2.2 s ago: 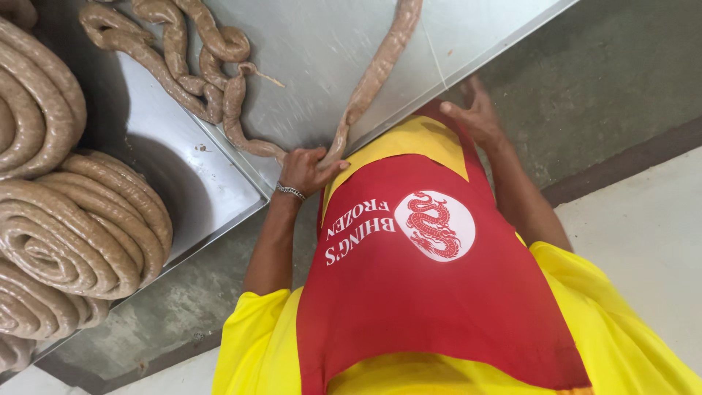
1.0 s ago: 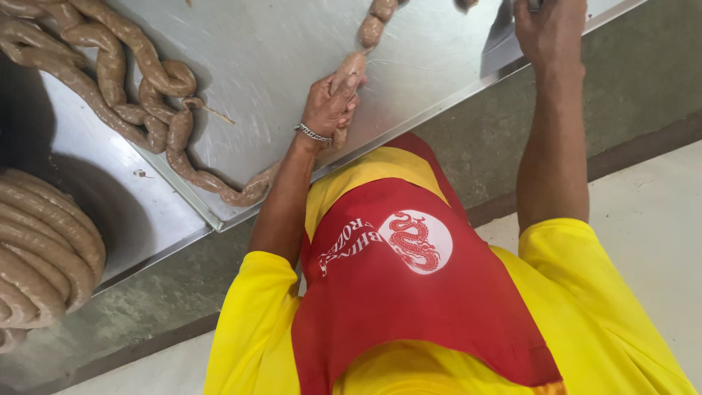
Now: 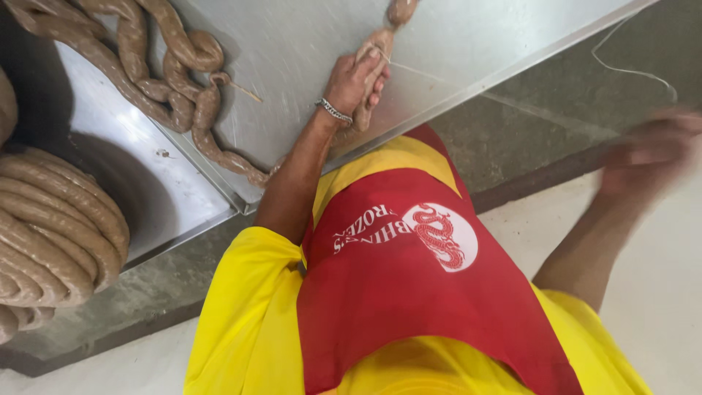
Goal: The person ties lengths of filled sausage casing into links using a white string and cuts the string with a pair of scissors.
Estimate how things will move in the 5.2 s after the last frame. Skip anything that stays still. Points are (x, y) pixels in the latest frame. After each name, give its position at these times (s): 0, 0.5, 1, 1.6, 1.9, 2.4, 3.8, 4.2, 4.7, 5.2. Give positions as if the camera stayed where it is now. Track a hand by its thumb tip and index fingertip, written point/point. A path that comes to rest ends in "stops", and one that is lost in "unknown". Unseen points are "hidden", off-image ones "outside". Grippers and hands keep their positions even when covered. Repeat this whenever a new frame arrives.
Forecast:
length of filled sausage casing: (366, 99) (354, 90) (334, 112) (338, 115) (340, 109) (335, 124) (325, 96) (332, 104) (320, 109) (321, 85)
white string: (537, 112) (578, 104) (509, 113) (428, 124) (567, 132) hidden hidden (498, 87) (579, 114) (539, 113)
left hand: (375, 51)/(383, 75) (342, 51)/(376, 65) (356, 56)/(355, 78) (340, 60)/(353, 76) (322, 55)/(354, 64) (341, 70)/(347, 80) (333, 72)/(336, 75) (335, 73)/(346, 94) (311, 72)/(332, 75) (322, 81)/(329, 98)
right hand: (677, 112)/(640, 102) (528, 159)/(522, 155) (372, 65)/(327, 36) (512, 179)/(508, 182) (515, 155)/(515, 155) (359, 67)/(331, 48) (358, 42)/(323, 20) (593, 103)/(592, 89) (535, 152)/(537, 156) unknown

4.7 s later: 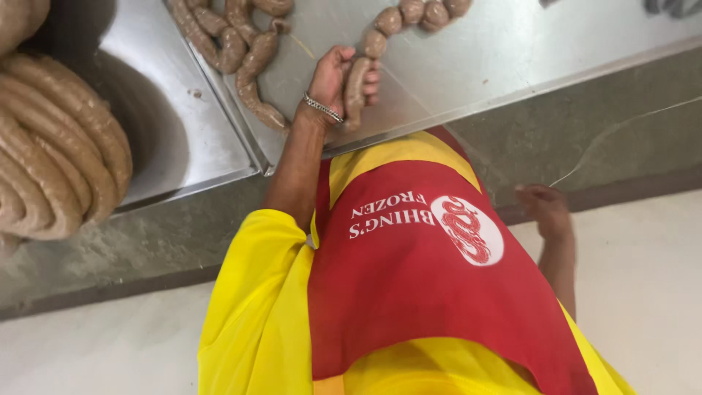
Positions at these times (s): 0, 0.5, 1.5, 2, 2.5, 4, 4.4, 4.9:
length of filled sausage casing: (355, 93) (362, 70) (368, 75) (357, 74) (352, 69) (356, 84) (356, 111) (352, 76)
white string: (587, 151) (553, 143) (487, 126) (475, 117) hidden hidden (411, 85) (463, 128)
left hand: (356, 55)/(376, 63) (365, 66)/(366, 85) (368, 81)/(373, 95) (360, 80)/(360, 64) (353, 74)/(361, 88) (356, 93)/(361, 102) (348, 87)/(345, 101) (344, 82)/(342, 96)

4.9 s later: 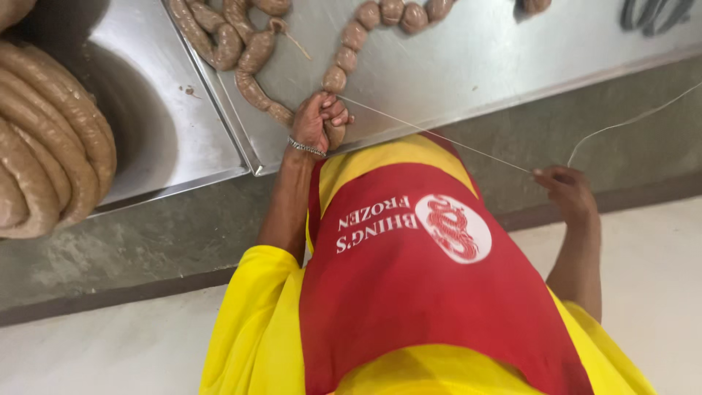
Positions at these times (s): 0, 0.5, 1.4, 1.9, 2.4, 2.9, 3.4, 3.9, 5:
length of filled sausage casing: (335, 86) (347, 86) (322, 64) (323, 63) (325, 69) (347, 56) (362, 67) (292, 102) (297, 93)
white string: (444, 137) (427, 129) (392, 111) (466, 138) (402, 123) (401, 116) (383, 112) (394, 109) (387, 118)
dark-handled scissors: (656, 13) (656, 13) (656, 13) (635, 26) (620, 35) (480, 110) (395, 117) (576, 17) outside
left hand: (327, 91)/(325, 105) (350, 104)/(355, 112) (332, 81)/(340, 81) (327, 86)/(340, 82) (322, 94)/(329, 85) (345, 86)/(356, 88) (354, 93)/(366, 83) (357, 110)/(366, 112) (384, 124)/(388, 126)

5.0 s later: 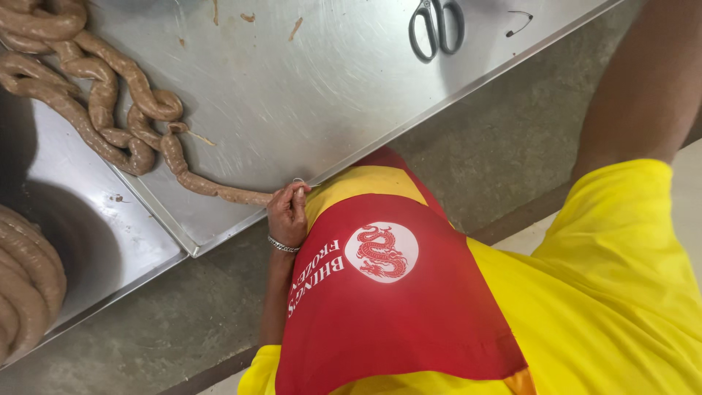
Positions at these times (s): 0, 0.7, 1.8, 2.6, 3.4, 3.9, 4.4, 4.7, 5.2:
length of filled sausage casing: (208, 188) (215, 171) (266, 167) (243, 185) (254, 200) (238, 197) (249, 193) (253, 188) (255, 188)
white string: (301, 181) (317, 156) (345, 157) (380, 149) (415, 144) (396, 145) (353, 122) (335, 152) (370, 169)
left hand: (299, 187)/(305, 187) (273, 168)/(282, 164) (361, 158)/(352, 132) (313, 154)/(321, 155) (317, 203)/(294, 183) (295, 184)/(271, 163) (320, 156)/(326, 154) (321, 139)/(325, 149) (317, 139)/(325, 149)
right hand: (420, 37)/outside (371, 149)/(365, 149) (354, 158)/(349, 146) (431, 143)/(440, 146) (527, 134)/(516, 130) (473, 132)/(466, 125) (374, 106)/(378, 114) (358, 169)/(339, 153) (428, 190)/(429, 190)

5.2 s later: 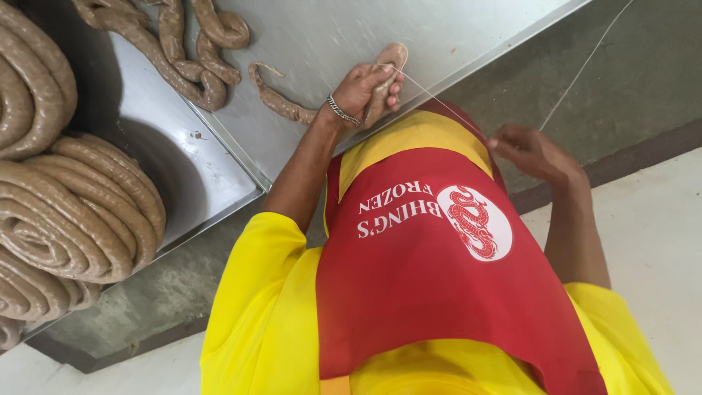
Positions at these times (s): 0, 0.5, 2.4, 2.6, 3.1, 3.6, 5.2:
length of filled sausage casing: (313, 116) (378, 91) (371, 48) (367, 41) (392, 48) (395, 51) (378, 66)
white string: (444, 105) (478, 85) hidden (502, 51) (447, 96) (586, 99) hidden
left hand: (387, 63)/(395, 76) (384, 74)/(394, 54) (384, 49)/(387, 54) (380, 39)/(382, 50) (391, 52)/(399, 69) (393, 66)/(400, 62) (390, 63)/(392, 76)
right hand: (514, 136)/(513, 136) (568, 99)/(559, 99) unknown

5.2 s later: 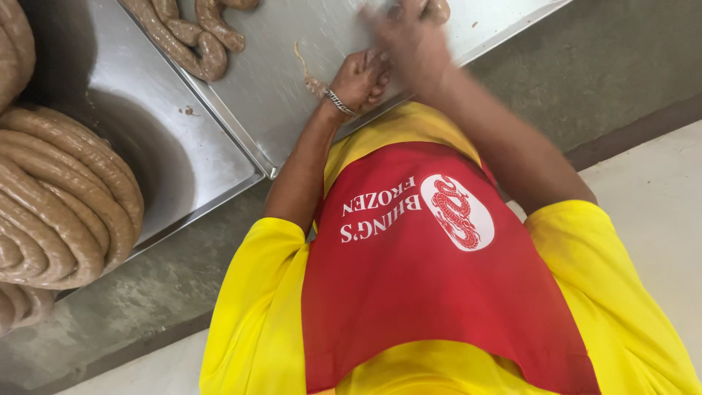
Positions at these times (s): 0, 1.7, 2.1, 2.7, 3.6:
length of filled sausage casing: (375, 57) (393, 43) (397, 21) (387, 23) (391, 51)
white string: hidden hidden hidden (629, 67) (475, 88)
left hand: (389, 55)/(389, 69) (398, 50)/(394, 58) (406, 28)/(403, 38) (396, 26)/(398, 49) (373, 89)/(360, 57)

